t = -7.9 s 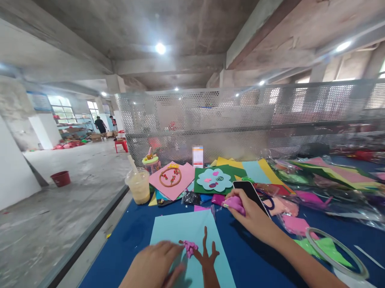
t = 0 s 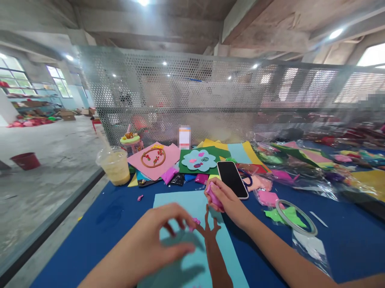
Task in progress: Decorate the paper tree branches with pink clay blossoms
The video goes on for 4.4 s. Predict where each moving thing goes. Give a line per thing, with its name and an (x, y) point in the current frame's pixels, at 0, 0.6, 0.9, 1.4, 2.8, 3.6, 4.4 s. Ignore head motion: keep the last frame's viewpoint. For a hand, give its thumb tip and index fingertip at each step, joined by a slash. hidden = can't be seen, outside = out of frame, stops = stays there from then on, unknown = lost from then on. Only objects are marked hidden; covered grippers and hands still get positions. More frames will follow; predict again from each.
large pink clay lump: (214, 194) (209, 196) (212, 191) (214, 190) (242, 171) (236, 171) (234, 172)
small pink clay petal: hidden hidden (185, 187) (185, 197) hidden (242, 233) hidden
left hand: (196, 238)/(195, 222) (202, 193)/(202, 198) (191, 188)/(188, 192) (189, 196)/(187, 201) (250, 259)/(244, 238) (237, 243)/(244, 236) (244, 251)/(246, 236)
right hand: (210, 183)/(208, 192) (205, 194)/(204, 201) (210, 187)/(207, 193) (211, 184)/(209, 191) (242, 161)/(238, 166) (236, 165)/(232, 170) (234, 166)/(230, 171)

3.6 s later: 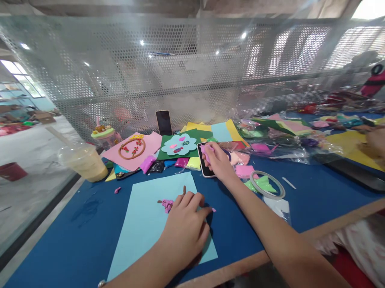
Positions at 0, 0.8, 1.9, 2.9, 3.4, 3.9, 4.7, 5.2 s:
large pink clay lump: (207, 152) (206, 153) (205, 155) (205, 156) (199, 164) (209, 179) (226, 170) (221, 177)
small pink clay petal: hidden hidden hidden hidden hidden (198, 179) (218, 191) hidden
left hand: (205, 220)/(215, 212) (213, 226)/(217, 212) (207, 222)/(213, 212) (207, 221)/(218, 211) (184, 174)/(182, 164) (198, 182)/(200, 182) (215, 199)/(220, 192) (209, 193)/(215, 177)
right hand: (205, 146)/(203, 152) (204, 147)/(203, 153) (203, 149)/(202, 154) (202, 150)/(201, 155) (192, 164)/(190, 166) (200, 181)/(201, 184) (222, 167)/(219, 169) (216, 178)/(212, 179)

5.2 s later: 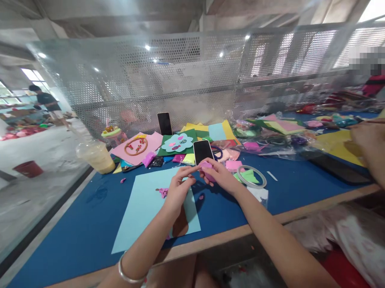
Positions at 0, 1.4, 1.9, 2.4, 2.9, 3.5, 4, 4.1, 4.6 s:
left hand: (195, 179)/(201, 167) (199, 201)/(212, 200) (203, 207)/(211, 198) (203, 208)/(211, 199) (204, 209)/(212, 200) (200, 205)/(209, 199) (202, 208)/(211, 197) (201, 206)/(209, 195) (205, 208)/(211, 200)
right hand: (201, 168)/(200, 169) (208, 160)/(208, 163) stops

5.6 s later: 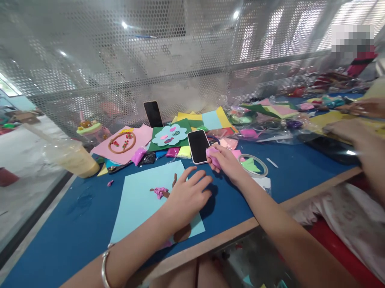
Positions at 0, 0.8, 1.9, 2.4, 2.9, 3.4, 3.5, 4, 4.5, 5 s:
large pink clay lump: (212, 155) (212, 155) (206, 176) stops
small pink clay petal: hidden hidden (207, 189) (206, 189) (211, 176) (213, 177) (213, 177) stops
left hand: (210, 193)/(207, 196) (207, 183)/(206, 188) (200, 191)/(203, 194) (199, 191)/(203, 192) (197, 195)/(204, 195) (200, 194)/(199, 196) (201, 193)/(197, 197) (201, 192)/(197, 199) (201, 194)/(197, 198) (199, 188)/(199, 191)
right hand: (208, 153)/(208, 156) (208, 154)/(206, 157) (217, 196)/(205, 193) (218, 194)/(205, 192) (225, 186)/(213, 178) stops

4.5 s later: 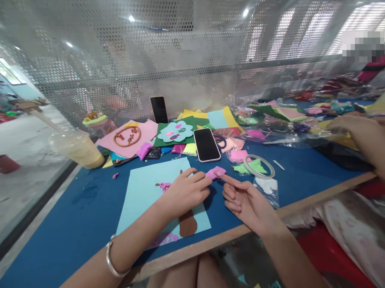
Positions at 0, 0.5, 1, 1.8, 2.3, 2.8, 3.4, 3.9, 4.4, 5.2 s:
small pink clay petal: (218, 174) (218, 175) (211, 182) hidden hidden hidden (217, 168) (204, 147) (201, 151) (101, 172)
left hand: (207, 191)/(203, 194) (206, 185)/(205, 188) (203, 181)/(204, 183) (203, 185)/(205, 185) (204, 187)/(206, 184) (206, 189)/(206, 185) (202, 180)/(202, 177) (202, 176)/(201, 176) (149, 176)/(151, 177) (93, 200)/(99, 198)
right hand: (231, 184)/(218, 174) (231, 184)/(219, 175) (224, 190)/(210, 182) (223, 191)/(209, 185) (223, 189)/(208, 184) (221, 193)/(206, 184) (231, 181)/(218, 170) (212, 156)/(203, 146) (207, 159)/(201, 150) (93, 201)/(102, 170)

